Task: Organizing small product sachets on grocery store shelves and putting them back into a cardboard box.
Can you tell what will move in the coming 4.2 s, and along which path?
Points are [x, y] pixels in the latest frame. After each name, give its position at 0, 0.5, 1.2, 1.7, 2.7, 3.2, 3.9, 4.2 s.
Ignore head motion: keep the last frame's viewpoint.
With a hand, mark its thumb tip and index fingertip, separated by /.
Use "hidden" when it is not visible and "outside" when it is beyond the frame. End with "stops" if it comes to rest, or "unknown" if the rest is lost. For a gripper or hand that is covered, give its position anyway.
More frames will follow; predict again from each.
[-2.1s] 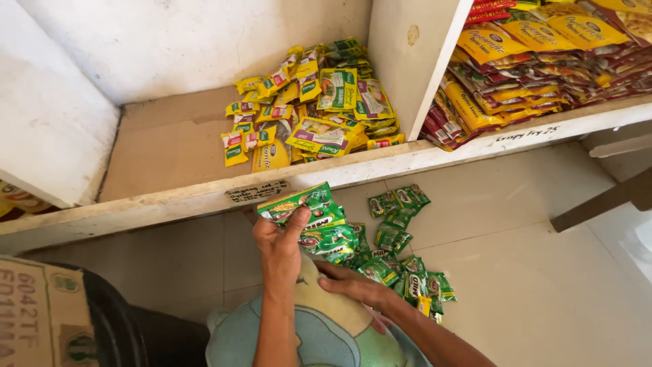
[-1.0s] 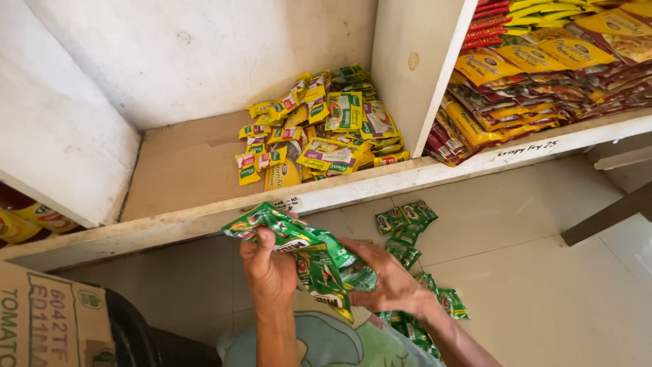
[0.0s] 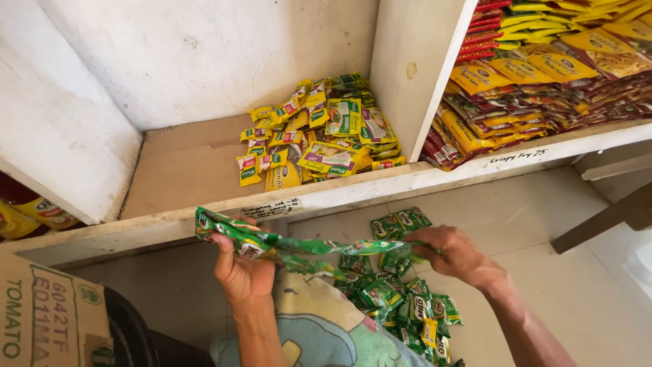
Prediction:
bundle of green Milo sachet strips: [295, 251] [319, 273] [327, 257] [330, 252] [337, 242] [339, 251] [331, 249] [329, 261]
left hand: [216, 239]/[233, 220] [239, 251]/[261, 228] [280, 244]/[299, 223] [311, 241]/[310, 221] [344, 244]/[325, 213] [333, 236]/[329, 216] [301, 228]/[311, 220] [287, 230]/[288, 220]
right hand: [414, 252]/[405, 240] [415, 228]/[396, 212] [373, 236]/[348, 214] [371, 246]/[346, 234] [346, 234]/[343, 227] [348, 227]/[353, 215] [325, 260]/[334, 225] [321, 270]/[336, 251]

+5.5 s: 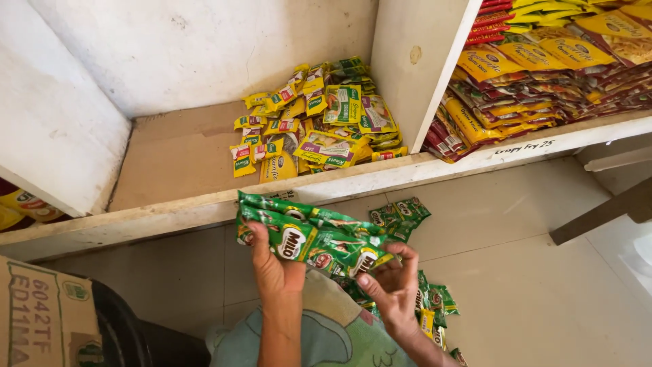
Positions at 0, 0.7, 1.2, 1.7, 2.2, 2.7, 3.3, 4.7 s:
bundle of green Milo sachet strips: [314, 241] [304, 248] [310, 238] [315, 234] [383, 218] [402, 252] [375, 261] [352, 240]
left hand: [253, 227]/[263, 210] [231, 230]/[252, 209] [240, 223]/[258, 203] [253, 225]/[268, 208] [334, 237]/[322, 215] [337, 234]/[374, 231] [366, 240]/[371, 225] [354, 243]/[342, 220]
right hand: [359, 276]/[384, 243] [346, 300]/[355, 279] [374, 264]/[380, 264] [356, 262]/[364, 233] [438, 215]/[441, 207] [443, 206]/[435, 195] [393, 218]/[394, 222] [365, 239]/[369, 214]

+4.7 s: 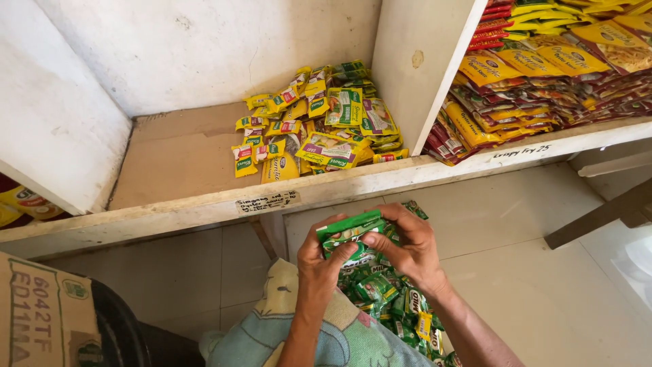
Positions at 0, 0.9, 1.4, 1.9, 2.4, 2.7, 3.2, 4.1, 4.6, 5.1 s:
bundle of green Milo sachet strips: [354, 241] [362, 248] [363, 259] [360, 263] [359, 263] [357, 261] [343, 255] [375, 266] [372, 264] [376, 275]
left hand: [355, 244]/[343, 221] [358, 255]/[360, 231] [364, 255]/[359, 232] [357, 247]/[355, 230] [350, 242]/[348, 228] [348, 236]/[345, 226] [317, 228]/[319, 216] [351, 241]/[361, 233] [363, 250]/[361, 230] [358, 244]/[360, 230]
right hand: [366, 239]/[370, 215] [379, 242]/[374, 226] [376, 243]/[375, 230] [377, 235]/[378, 216] [375, 221]/[381, 216] [368, 212]/[374, 209] [350, 263]/[360, 235] [403, 290]/[402, 265] [396, 296]/[396, 243] [397, 294]/[375, 267]

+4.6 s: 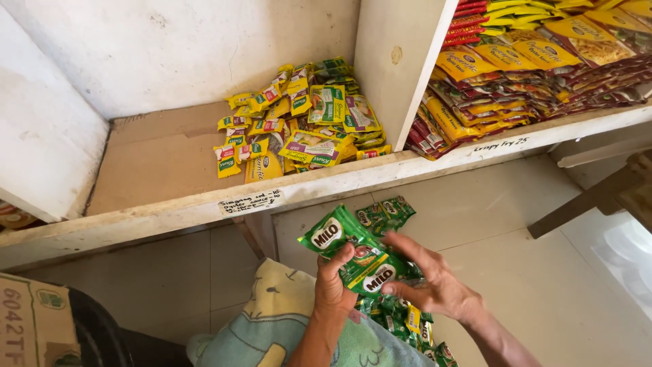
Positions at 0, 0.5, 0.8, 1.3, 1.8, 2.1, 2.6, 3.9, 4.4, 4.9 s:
bundle of green Milo sachet strips: [359, 261] [363, 271] [361, 275] [325, 257] [184, 74] [132, 111] [130, 155] [126, 160] [117, 159] [115, 159]
left hand: [349, 247]/[348, 227] [345, 241]/[347, 228] [333, 236]/[349, 226] [268, 219]/[272, 195] [71, 250]/[55, 241] [86, 255]/[74, 246] [91, 247]/[82, 240] [127, 222]/[106, 213] stops
right hand: [383, 291]/[381, 239] [384, 289]/[361, 264] [377, 306]/[356, 260] [343, 271]/[314, 226] [185, 73]/[174, 22] [122, 102]/[123, 64] [124, 150]/[127, 117] [144, 149]/[136, 120] [165, 171]/[137, 118] [157, 171]/[137, 130]

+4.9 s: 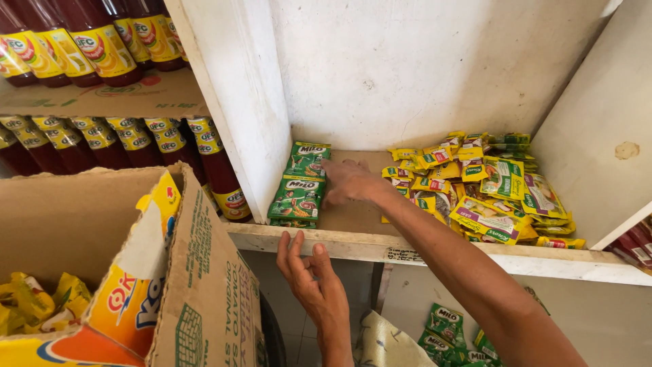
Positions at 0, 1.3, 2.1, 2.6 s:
left hand: [317, 247]/[302, 232] [333, 252]/[316, 237] [335, 257]/[320, 240] [332, 263]/[318, 247]
right hand: [330, 202]/[321, 164] [367, 251]/[361, 225] [378, 366]/[378, 362] [395, 346]/[393, 345]

